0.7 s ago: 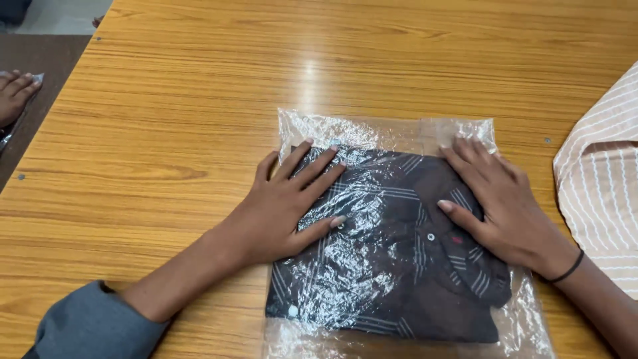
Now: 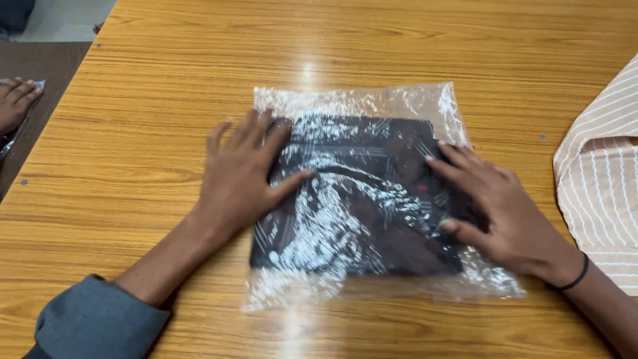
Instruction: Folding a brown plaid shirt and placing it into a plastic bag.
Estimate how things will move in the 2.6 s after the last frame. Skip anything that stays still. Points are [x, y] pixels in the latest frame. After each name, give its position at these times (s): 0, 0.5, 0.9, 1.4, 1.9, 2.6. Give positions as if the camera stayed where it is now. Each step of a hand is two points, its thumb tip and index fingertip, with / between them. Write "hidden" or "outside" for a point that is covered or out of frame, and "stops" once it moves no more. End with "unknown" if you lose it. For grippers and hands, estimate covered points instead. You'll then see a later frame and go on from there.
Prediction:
dark plaid shirt in clear plastic bag: [363, 194] [362, 181] stops
left hand: [309, 177]/[296, 128] [318, 197]/[312, 143] [318, 196]/[313, 145] [316, 196]/[313, 144] [301, 189]/[312, 140] [325, 232]/[338, 181]
right hand: [441, 220]/[435, 155] [423, 225]/[426, 157] [423, 224]/[426, 159] [423, 225]/[426, 158] [446, 201]/[452, 139] [414, 264]/[405, 193]

